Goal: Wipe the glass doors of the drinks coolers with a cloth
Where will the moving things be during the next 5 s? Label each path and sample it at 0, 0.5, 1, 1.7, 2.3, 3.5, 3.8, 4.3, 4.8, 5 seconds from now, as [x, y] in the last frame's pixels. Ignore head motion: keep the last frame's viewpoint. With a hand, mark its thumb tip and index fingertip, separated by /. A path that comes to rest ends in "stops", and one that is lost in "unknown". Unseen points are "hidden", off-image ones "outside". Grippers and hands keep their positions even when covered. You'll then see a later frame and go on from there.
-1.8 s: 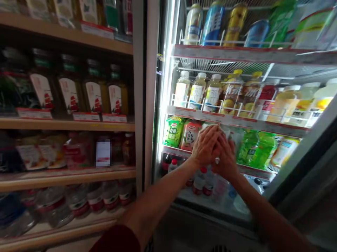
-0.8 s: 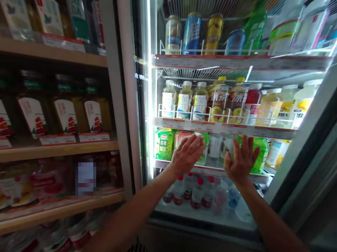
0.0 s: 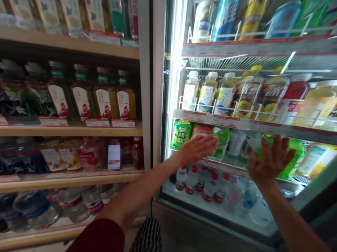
small whitish cleaning cloth: [208, 144] [181, 113] [214, 137] [225, 121] [225, 107] [276, 126] [289, 111] [289, 143] [275, 141] outside
left hand: [204, 147]/[215, 141] [190, 127]/[193, 114] [208, 142]/[224, 139] [221, 129]/[233, 117] [229, 124]/[241, 113] [272, 143]/[290, 136] [285, 133]/[302, 122] [287, 150]/[314, 144] [237, 147]/[248, 126] [233, 146]/[244, 128]
right hand: [250, 153]/[263, 139] [253, 151]/[263, 138] [259, 151]/[270, 136] [283, 147]/[305, 132] [279, 148]/[299, 133] [305, 173]/[330, 160] [312, 177]/outside [318, 181]/outside [274, 148]/[282, 134] outside

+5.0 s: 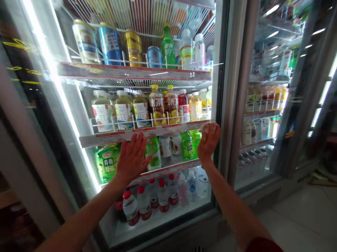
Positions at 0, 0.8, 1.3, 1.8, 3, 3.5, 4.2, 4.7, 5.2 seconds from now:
small whitish cleaning cloth: [210, 131] [203, 154] [175, 166] hidden [199, 106] [159, 114] [149, 91] [129, 97] [114, 91]
left hand: [151, 155]/[148, 139] [151, 164]/[150, 150] unknown
right hand: [203, 137]/[211, 126] [194, 162]/[196, 152] [183, 167]/[179, 159] unknown

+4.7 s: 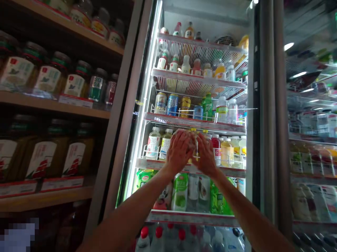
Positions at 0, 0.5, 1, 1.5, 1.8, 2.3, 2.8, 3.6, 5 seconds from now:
small whitish cleaning cloth: [185, 141] [177, 136] [171, 126] [163, 120] [159, 118] [181, 138] [170, 144] [164, 136] [213, 126]
left hand: [191, 148]/[190, 136] [177, 138]/[178, 127] [176, 134]/[182, 126] [171, 131]/[175, 121] [171, 135]/[177, 126] [176, 141]/[184, 135] [168, 153]/[178, 148] [168, 149]/[174, 141] unknown
right hand: [193, 152]/[198, 136] [212, 149]/[213, 137] [214, 150]/[214, 140] [215, 151]/[214, 141] [215, 151]/[214, 140] [215, 151]/[214, 140] [216, 153]/[214, 141] [213, 153]/[214, 142] [211, 133]/[211, 124]

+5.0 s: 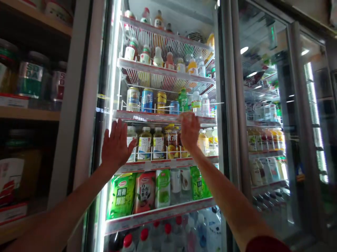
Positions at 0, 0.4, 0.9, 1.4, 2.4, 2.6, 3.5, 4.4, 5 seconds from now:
small whitish cleaning cloth: [187, 120] [217, 125] [198, 132] [186, 147] [217, 150] [181, 160] [186, 172] [188, 168] [175, 209]
right hand: [186, 127]/[186, 118] [208, 126]/[210, 120] [196, 139]/[197, 129] [194, 152]/[192, 142] [206, 157]/[211, 147] [189, 164]/[188, 152] [183, 181]/[182, 171] [183, 186]/[182, 174] [180, 209]/[172, 200]

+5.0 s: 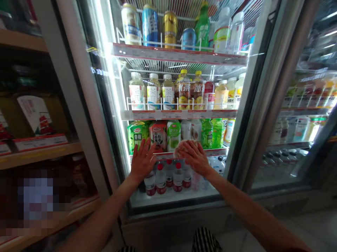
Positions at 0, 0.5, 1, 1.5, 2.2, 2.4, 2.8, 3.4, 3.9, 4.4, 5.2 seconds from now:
small whitish cleaning cloth: [184, 149] [194, 135] [207, 131] [216, 146] [212, 136] [177, 158] [162, 155] [169, 146] [157, 134] [166, 154] [153, 156]
left hand: [155, 155]/[157, 143] [156, 157]/[157, 144] [157, 159]/[157, 146] [160, 164]/[160, 152] [159, 172]/[161, 159] [158, 173]/[161, 161] [151, 170]/[152, 158] [170, 154]/[166, 142] [158, 141]/[160, 130] [161, 151]/[172, 147] [151, 161]/[161, 158]
right hand: [189, 150]/[181, 142] [192, 146]/[187, 137] [202, 146]/[199, 137] [215, 151]/[214, 142] [203, 150]/[204, 140] [180, 158]/[173, 150] [165, 158]/[156, 152] [172, 153]/[170, 143] [188, 140]/[186, 129] [188, 141]/[185, 131] [188, 143]/[185, 132]

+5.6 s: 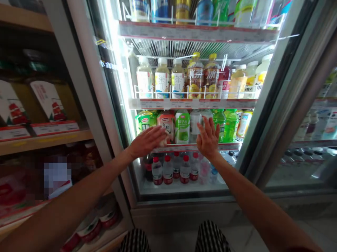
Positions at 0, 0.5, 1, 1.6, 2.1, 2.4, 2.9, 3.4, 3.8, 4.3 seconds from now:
small whitish cleaning cloth: [160, 137] [156, 121] [170, 144] [174, 120] [181, 146] [186, 121] [238, 127] [245, 136] [256, 143] [230, 146]
left hand: [160, 146]/[168, 140] [158, 134]/[163, 123] [166, 140]/[177, 137] [174, 133]/[182, 124] [178, 143]/[190, 140] [180, 132]/[185, 116] [162, 139]/[160, 125] [170, 149]/[167, 136] [173, 155]/[173, 141] [176, 161]/[176, 148]
right hand: [200, 135]/[197, 123] [200, 135]/[197, 123] [200, 135]/[197, 123] [202, 137]/[201, 124] [201, 148]/[199, 135] [182, 144]/[178, 130] [221, 136]/[225, 123] [223, 148]/[232, 135] [229, 152]/[243, 141] [219, 157]/[229, 146]

